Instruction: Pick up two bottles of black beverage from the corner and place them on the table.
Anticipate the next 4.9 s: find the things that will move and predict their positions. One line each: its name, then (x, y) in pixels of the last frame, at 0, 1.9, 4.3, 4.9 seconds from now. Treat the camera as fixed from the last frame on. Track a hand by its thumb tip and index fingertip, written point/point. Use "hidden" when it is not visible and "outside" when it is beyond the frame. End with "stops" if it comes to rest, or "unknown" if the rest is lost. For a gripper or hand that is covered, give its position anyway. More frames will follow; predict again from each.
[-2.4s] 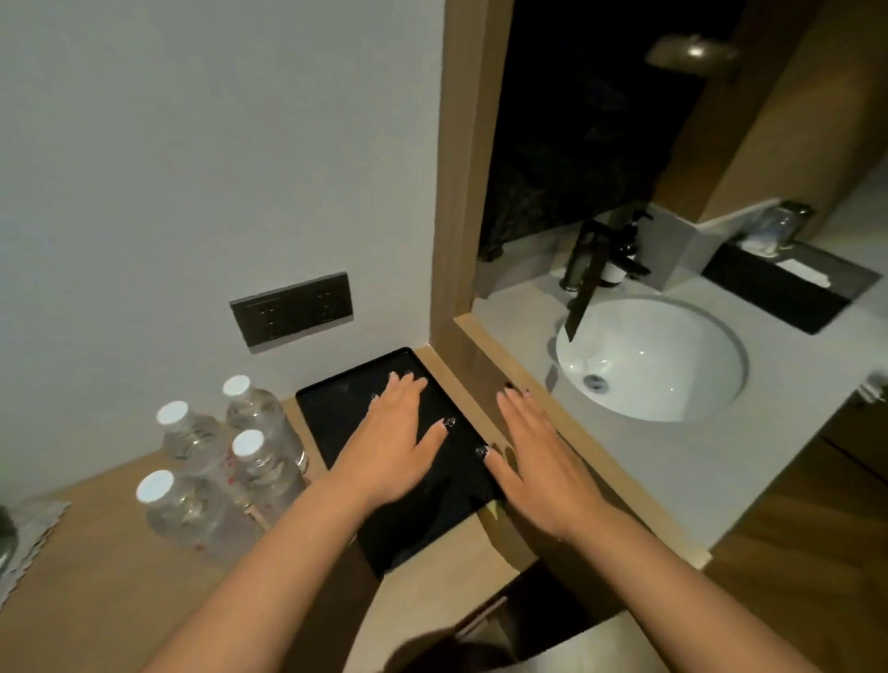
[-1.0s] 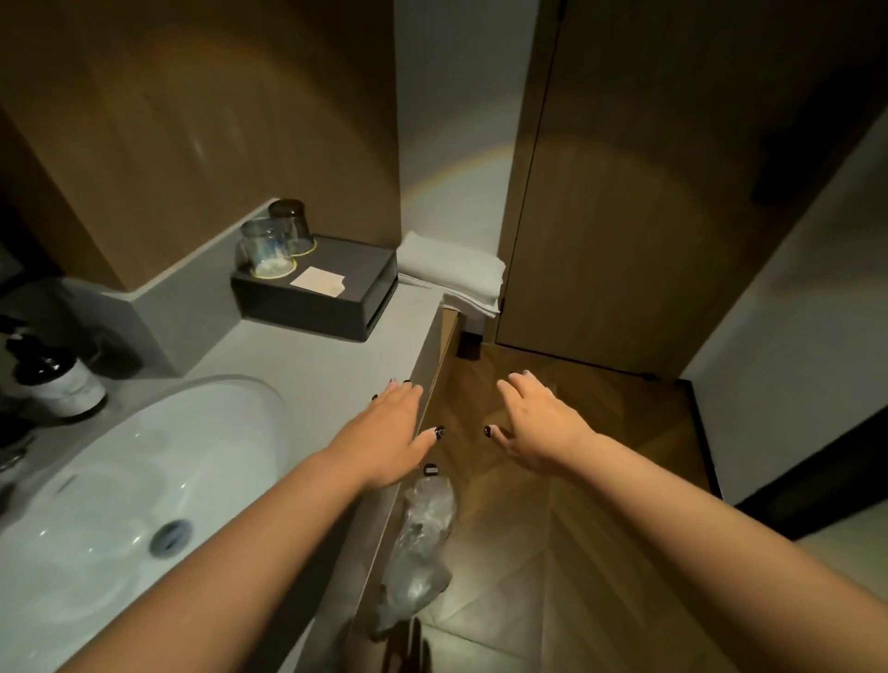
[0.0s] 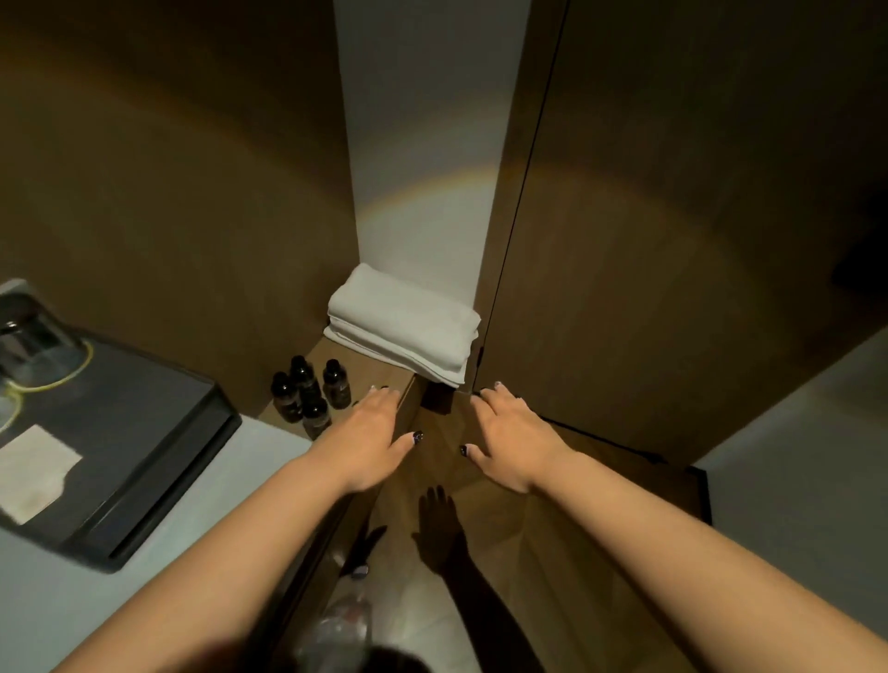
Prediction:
black beverage bottle: (315, 413) (319, 399) (311, 342) (304, 372)
left hand: (418, 430)/(399, 380) (329, 395)/(315, 390) (276, 318)/(296, 323) (270, 362)/(295, 356)
right hand: (462, 440)/(473, 388) (364, 355)/(358, 343) (339, 315)/(333, 314) (330, 378)/(317, 371)

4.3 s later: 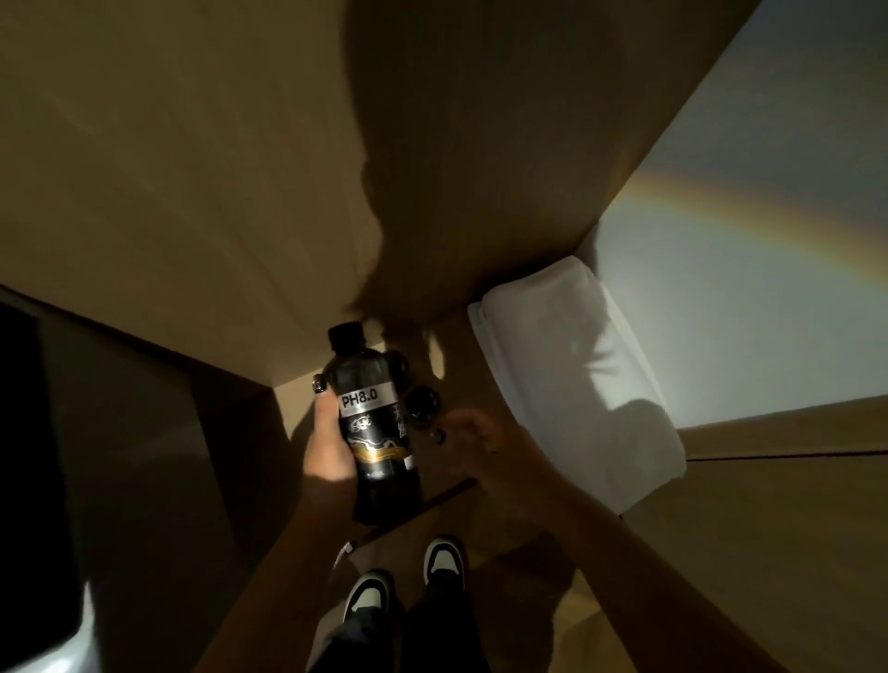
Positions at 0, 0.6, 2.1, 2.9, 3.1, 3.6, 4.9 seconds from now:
black beverage bottle: (373, 427) (350, 434) outside hidden hidden hidden hidden
left hand: (333, 377)/(369, 389) (309, 405)/(356, 406) unknown
right hand: (433, 440)/(427, 429) (406, 422)/(402, 391) unknown

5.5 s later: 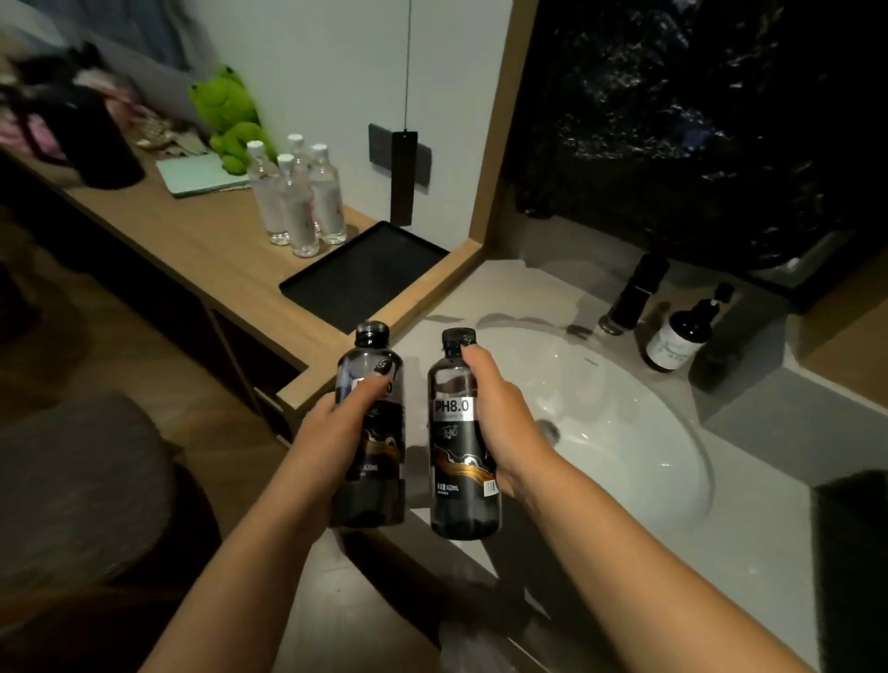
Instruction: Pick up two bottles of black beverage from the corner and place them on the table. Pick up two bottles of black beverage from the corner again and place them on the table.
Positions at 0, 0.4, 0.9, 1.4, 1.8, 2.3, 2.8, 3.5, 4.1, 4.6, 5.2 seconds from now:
black beverage bottle: (370, 427) (300, 364) (277, 305) (263, 265) (259, 250) (273, 261) (275, 263) (273, 248) (273, 248) hidden hidden
black beverage bottle: (462, 437) (353, 351) (305, 284) (308, 237) (293, 228) (275, 224) (275, 231) (276, 234) (276, 234) hidden hidden
left hand: (387, 372)/(391, 388) (277, 280)/(291, 309) (243, 216)/(256, 247) (236, 174)/(246, 208) (229, 162)/(234, 188) (244, 210)/(235, 196) (242, 213)/(236, 196) (246, 178)/(259, 154) (294, 309)/(329, 280) (422, 444)/(475, 417) outside
right hand: (457, 351)/(437, 391) (342, 272)/(329, 309) (297, 213)/(288, 246) (307, 170)/(299, 205) (300, 176)/(295, 197) (254, 207)/(275, 204) (247, 220)/(277, 214) (269, 224)/(302, 225) (282, 350)/(341, 333) (451, 537)/(537, 557) outside

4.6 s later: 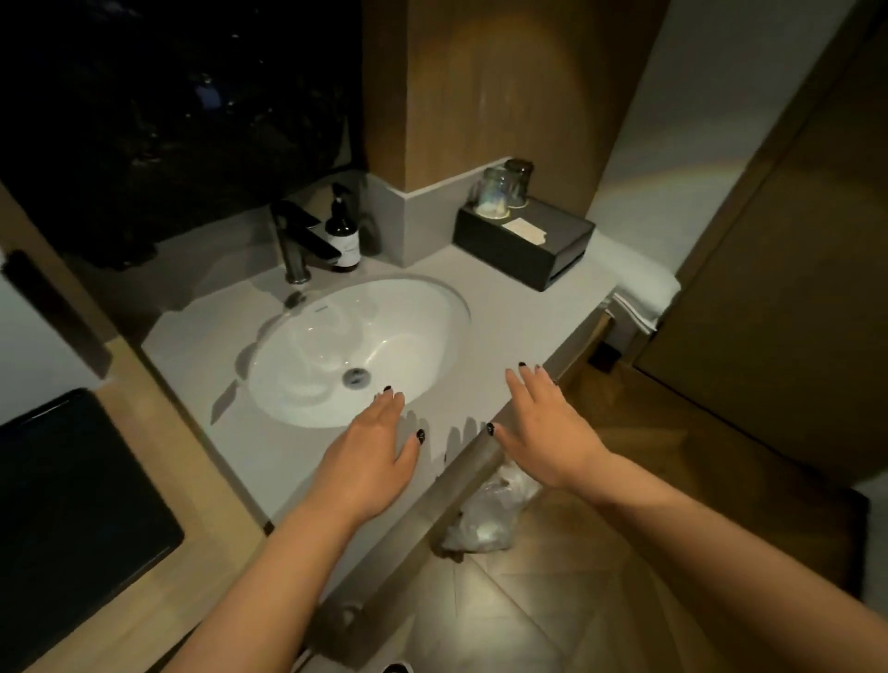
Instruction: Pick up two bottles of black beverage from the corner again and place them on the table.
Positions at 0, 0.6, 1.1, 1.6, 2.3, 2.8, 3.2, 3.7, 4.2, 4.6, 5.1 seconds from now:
black beverage bottle: hidden hidden hidden (526, 293) (526, 293) (526, 293) (526, 292) (516, 309) (528, 267) (563, 230) (588, 272)
left hand: (418, 423)/(398, 377) (588, 346)/(577, 312) (712, 302)/(687, 276) (677, 257)/(655, 240) (628, 217)/(608, 209) (589, 228)/(562, 216) (554, 268)/(535, 262) (532, 280)/(524, 281) (549, 231)/(540, 236) (594, 184)/(592, 180) (577, 228)/(574, 227)
right hand: (491, 415)/(509, 361) (623, 360)/(645, 325) (736, 314)/(741, 283) (698, 267)/(700, 245) (652, 226)/(647, 213) (627, 217)/(613, 207) (594, 240)/(581, 232) (582, 259)/(568, 253) (590, 227)/(570, 203) (600, 216)/(577, 198) (606, 253)/(602, 242)

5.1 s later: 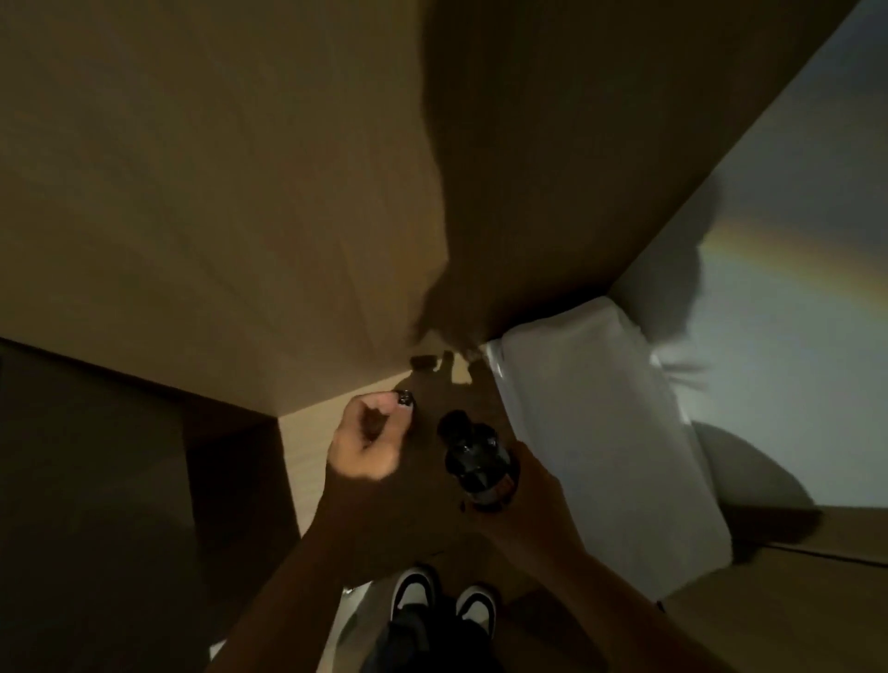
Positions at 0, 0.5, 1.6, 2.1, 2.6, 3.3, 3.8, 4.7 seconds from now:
black beverage bottle: (479, 461) (492, 477) (540, 440) (659, 554) (397, 588) outside outside hidden
black beverage bottle: (399, 407) (401, 405) (275, 410) outside hidden hidden hidden hidden
left hand: (404, 407)/(401, 398) (402, 411)/(389, 389) outside/(67, 352) unknown
right hand: (463, 507)/(482, 461) (477, 511)/(487, 477) (450, 637)/(484, 508) unknown

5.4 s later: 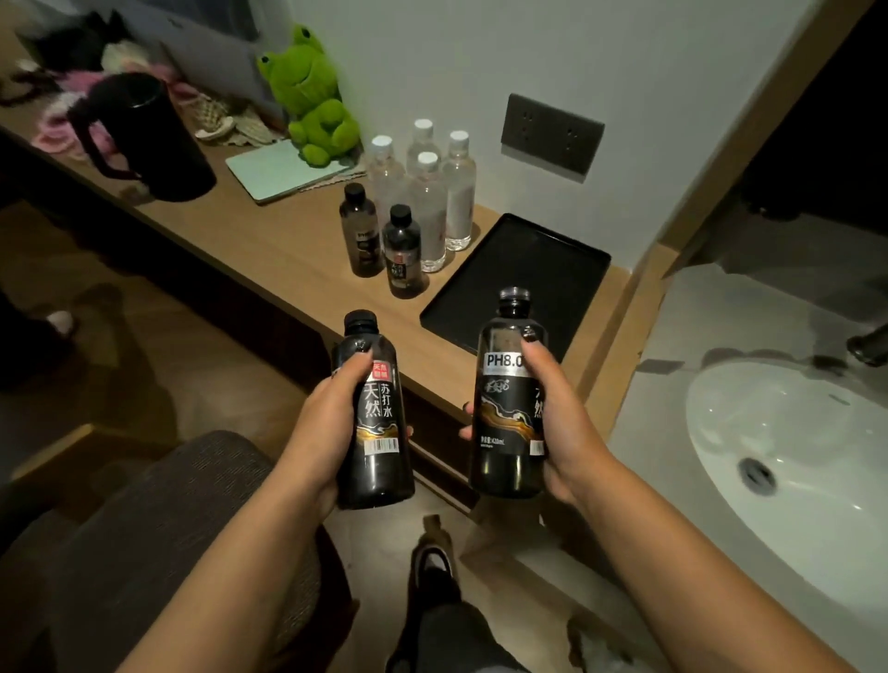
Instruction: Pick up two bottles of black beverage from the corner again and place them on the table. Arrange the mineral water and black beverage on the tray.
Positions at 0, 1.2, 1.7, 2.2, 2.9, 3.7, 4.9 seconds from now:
black beverage bottle: (361, 232) (361, 232) (361, 232) (378, 229) (356, 212) (327, 190) (352, 145)
black beverage bottle: (402, 253) (402, 253) (402, 253) (413, 244) (383, 224) (358, 201) (381, 143)
black beverage bottle: (509, 395) (396, 277) (387, 275) (395, 282) (375, 270) (351, 250) (372, 187)
black beverage bottle: (370, 412) (334, 245) (346, 260) (362, 270) (354, 251) (321, 230) (338, 176)
left hand: (374, 354)/(392, 375) (346, 257)/(338, 239) (361, 265)/(348, 230) (359, 281)/(365, 280) (356, 292)/(351, 231) (320, 233)/(324, 203) (328, 191)/(328, 167)
right hand: (512, 347)/(483, 364) (366, 281)/(400, 272) (359, 276)/(429, 253) (354, 286)/(405, 275) (357, 276)/(394, 269) (352, 248)/(356, 236) (360, 196)/(389, 196)

